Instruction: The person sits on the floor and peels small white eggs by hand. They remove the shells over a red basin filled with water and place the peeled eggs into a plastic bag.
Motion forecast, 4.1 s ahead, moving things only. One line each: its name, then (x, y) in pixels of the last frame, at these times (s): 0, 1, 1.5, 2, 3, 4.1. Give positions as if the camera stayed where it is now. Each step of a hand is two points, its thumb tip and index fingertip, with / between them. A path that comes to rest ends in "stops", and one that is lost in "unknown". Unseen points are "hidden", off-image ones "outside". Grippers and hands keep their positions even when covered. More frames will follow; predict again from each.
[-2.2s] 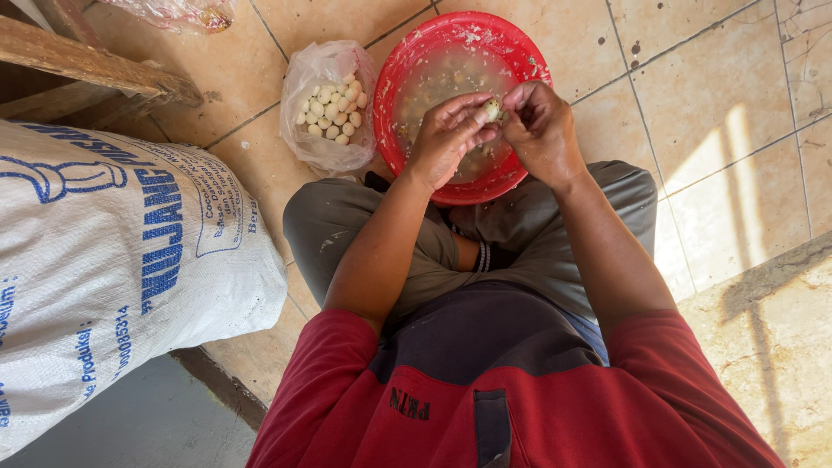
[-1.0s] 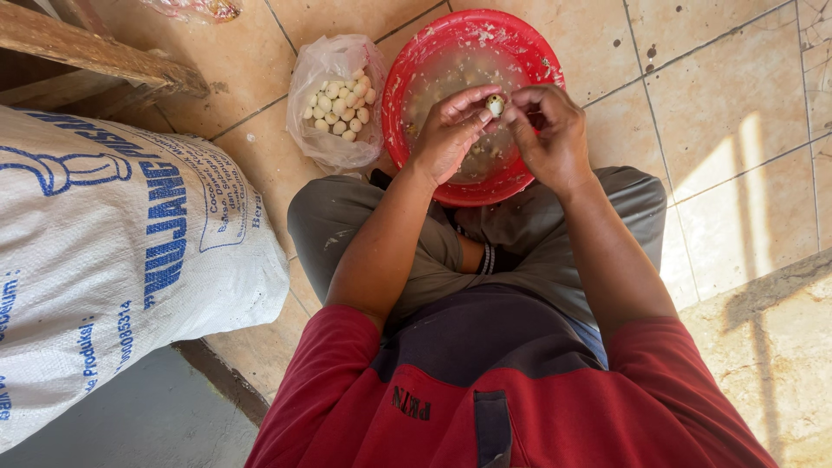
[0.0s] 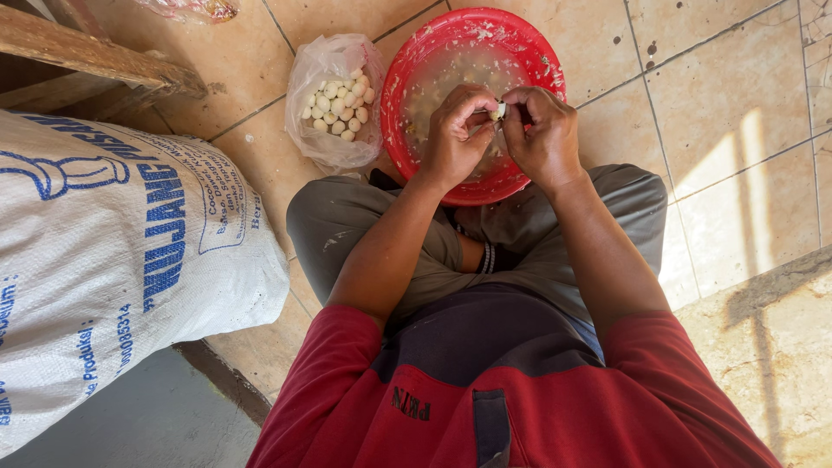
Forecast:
left hand: (493, 126)/(495, 107) (498, 124)/(500, 105) (493, 117)/(499, 95) (498, 122)/(505, 99) (503, 129)/(500, 105) (484, 101)/(492, 92)

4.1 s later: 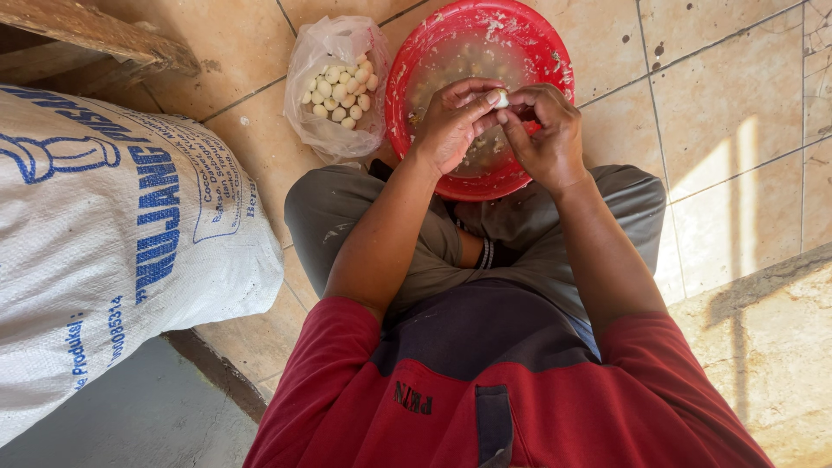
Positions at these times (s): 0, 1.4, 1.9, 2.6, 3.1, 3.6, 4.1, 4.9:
small speckled quail egg: (501, 99) (500, 102) (503, 104) (485, 109) hidden hidden hidden hidden
left hand: (492, 96)/(500, 87) (506, 116)/(511, 84) (504, 115)/(512, 82) (486, 115)/(491, 88) (323, 73)/(324, 72) (476, 94)/(472, 77) (498, 105)/(503, 89) (444, 48)/(447, 50)
right hand: (512, 109)/(516, 101) (528, 101)/(524, 95) (522, 95)/(527, 88) (501, 102)/(495, 98) (483, 144)/(479, 135) (485, 132)/(481, 121) (512, 101)/(514, 90) (459, 175)/(446, 164)

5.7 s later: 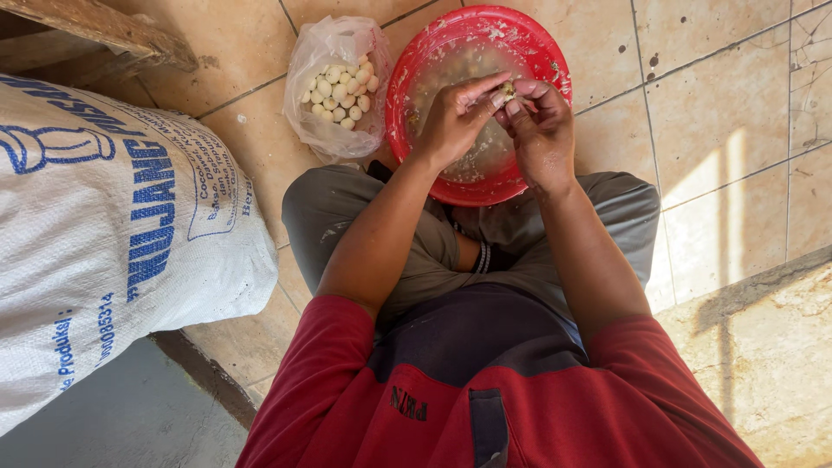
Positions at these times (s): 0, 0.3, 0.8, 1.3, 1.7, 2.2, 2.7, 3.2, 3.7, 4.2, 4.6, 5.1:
small speckled quail egg: (504, 92) (502, 98) (505, 108) (502, 106) (505, 119) (508, 122) (508, 117) (505, 108) (510, 111) stops
left hand: (499, 97)/(507, 77) (504, 103)/(506, 82) (505, 110)/(509, 89) (497, 104)/(511, 89) (503, 118)/(509, 107) (505, 121)/(511, 106) (502, 114)/(518, 100) (500, 114)/(505, 96) (510, 128)/(503, 111) (506, 120)/(509, 102) (503, 113)/(519, 97) (513, 127)/(514, 110)
right hand: (510, 104)/(513, 88) (511, 102)/(514, 94) (517, 106)/(521, 98) (541, 102)/(539, 96) (521, 119)/(521, 111) (529, 109)/(530, 103) (535, 110)/(536, 102) (523, 118)/(527, 112) (521, 114)/(529, 109) (529, 112)/(536, 106) (544, 109)/(544, 106) (528, 117)/(534, 111)

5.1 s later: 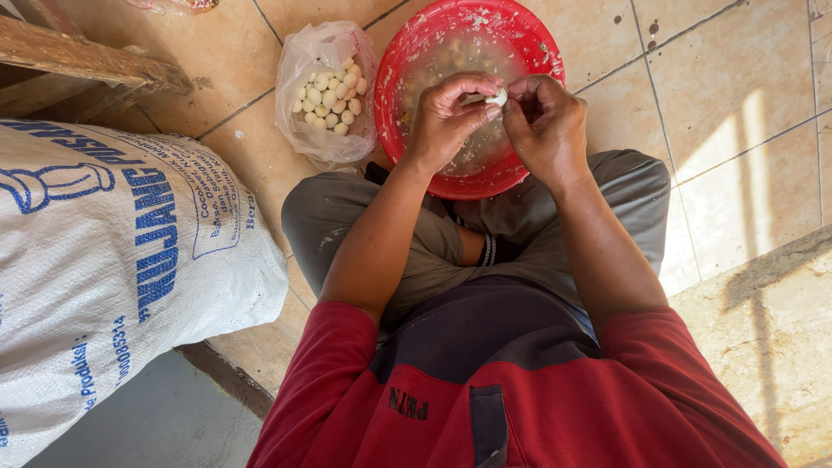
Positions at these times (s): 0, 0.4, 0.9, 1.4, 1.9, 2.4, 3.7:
left hand: (497, 111)/(495, 94) (492, 106)/(495, 86) (494, 111)/(497, 93) (494, 108)/(504, 84) (482, 97)/(490, 83) (497, 110)/(502, 94) (490, 101)/(504, 87)

